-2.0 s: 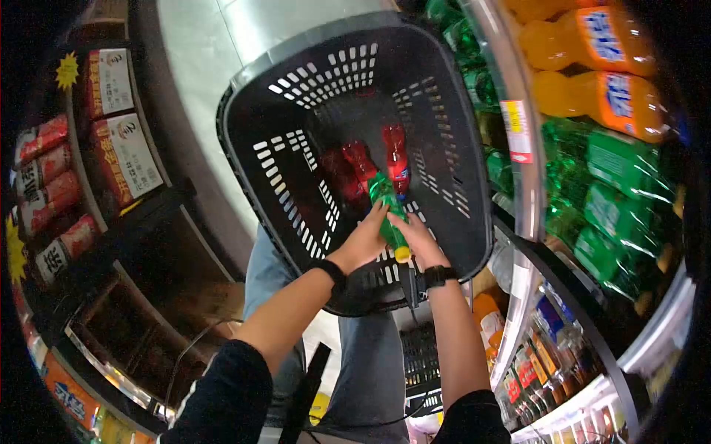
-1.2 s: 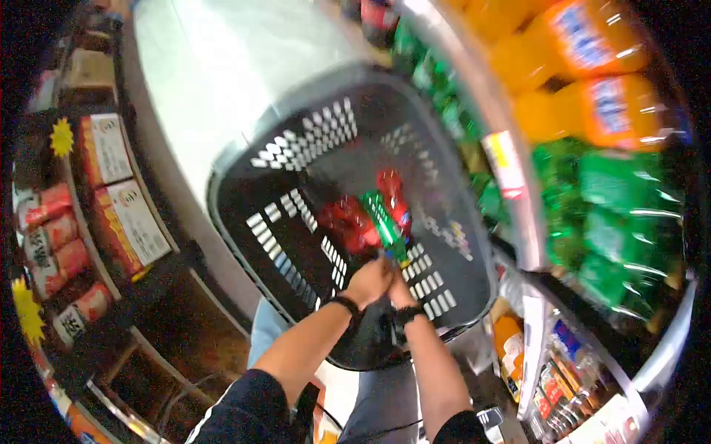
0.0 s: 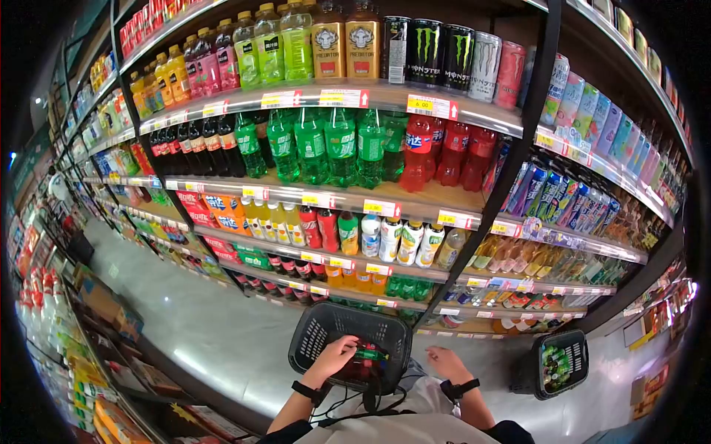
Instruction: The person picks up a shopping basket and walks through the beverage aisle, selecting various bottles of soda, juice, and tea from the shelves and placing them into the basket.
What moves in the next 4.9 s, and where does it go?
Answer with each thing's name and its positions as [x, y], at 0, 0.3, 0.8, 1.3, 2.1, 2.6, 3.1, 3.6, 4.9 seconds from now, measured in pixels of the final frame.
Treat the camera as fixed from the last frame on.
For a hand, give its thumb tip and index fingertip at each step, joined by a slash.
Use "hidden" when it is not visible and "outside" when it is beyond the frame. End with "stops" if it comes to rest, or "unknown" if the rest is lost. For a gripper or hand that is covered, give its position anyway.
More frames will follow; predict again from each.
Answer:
green Sprite bottle: [371, 147] [371, 147] [371, 147] [377, 141] [378, 140] [377, 157] [349, 189] [292, 315] [297, 348]
left hand: [355, 349]/[356, 341] [344, 346]/[344, 335] [345, 293]/[345, 279] [387, 127]/[369, 101] [381, 119]/[370, 104] [380, 141]/[369, 126] [331, 225]/[312, 191] [291, 328]/[284, 311] [311, 350]/[315, 353]
right hand: [429, 358]/[427, 351] [415, 331]/[413, 324] [386, 184]/[395, 164] [378, 128]/[390, 114] [371, 136]/[385, 121] [370, 150]/[378, 135] [333, 209]/[340, 166] [291, 295]/[287, 303] [320, 368]/[323, 369]

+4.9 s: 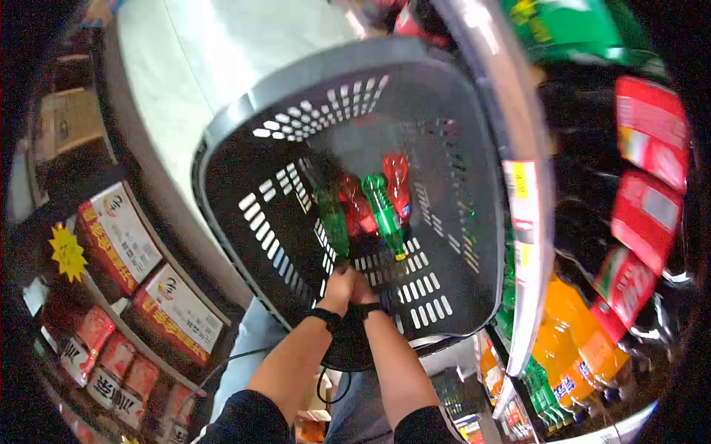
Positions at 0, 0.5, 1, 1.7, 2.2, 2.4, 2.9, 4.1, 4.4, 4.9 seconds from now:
right hand: [337, 278]/[339, 276] outside unknown

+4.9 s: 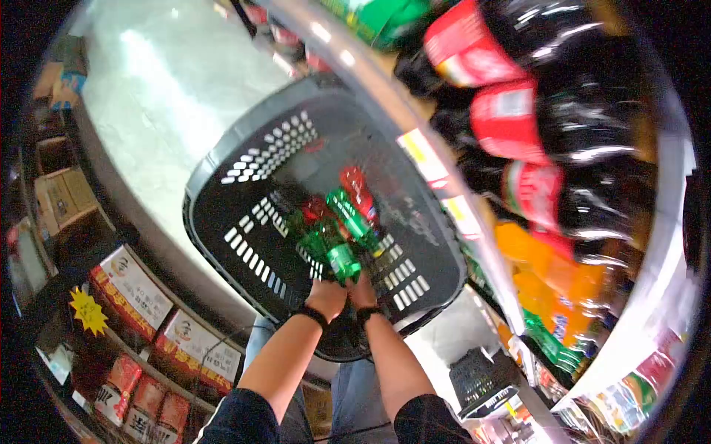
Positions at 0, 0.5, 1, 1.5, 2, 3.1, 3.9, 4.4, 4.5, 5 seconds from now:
green Sprite bottle: hidden hidden hidden hidden hidden hidden [285, 196] [295, 184] [295, 196] [295, 196]
left hand: [339, 297]/[336, 297] outside unknown
right hand: [343, 279]/[358, 268] outside unknown

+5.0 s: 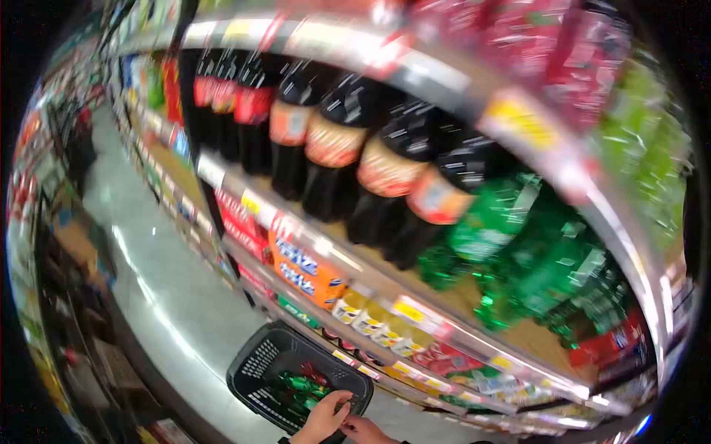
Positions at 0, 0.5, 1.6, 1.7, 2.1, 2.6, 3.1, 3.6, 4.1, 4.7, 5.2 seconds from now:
green Sprite bottle: [550, 277] [550, 277] [473, 415] [416, 420] [286, 397] [267, 364] [279, 354] hidden hidden hidden hidden
green Sprite bottle: [487, 225] [487, 225] [487, 225] [487, 225] [487, 225] [487, 225] [487, 225] [487, 225] [487, 225] [484, 229] [519, 285]
left hand: [351, 406]/[352, 395] [554, 324]/[568, 265] [458, 421]/[497, 400] [400, 417]/[428, 403] [282, 397]/[292, 388] [264, 368]/[264, 354] [289, 371]/[289, 357] [268, 364]/[269, 360] [333, 401]/[345, 377] [534, 253]/[533, 192] [554, 330]/[575, 276]
right hand: [338, 429]/[334, 420] [571, 343]/[592, 314] [498, 425]/[484, 398] [437, 438]/[423, 415] [295, 408]/[297, 403] [271, 375]/[274, 359] [291, 363]/[291, 353] [271, 369]/[272, 368] [323, 392]/[319, 386] [511, 243]/[548, 205] [527, 308]/[561, 274]

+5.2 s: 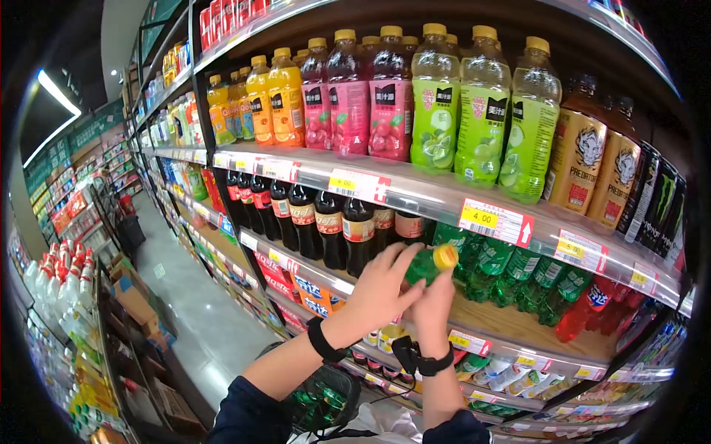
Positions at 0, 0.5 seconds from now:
green Sprite bottle: [422, 268] [393, 377]
left hand: [420, 284]/[418, 244] [346, 374]/[351, 345]
right hand: [404, 275]/[434, 249] [377, 379]/[378, 348]

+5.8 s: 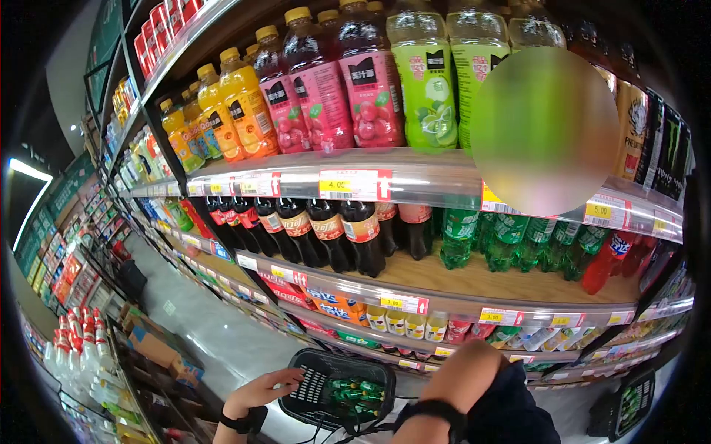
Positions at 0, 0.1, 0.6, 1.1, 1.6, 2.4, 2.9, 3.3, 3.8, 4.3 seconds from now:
cola bottle with yellow cap: [362, 234] [362, 234] [362, 234] [367, 229] [419, 281] [352, 411] [333, 406] [330, 401] [330, 401] hidden

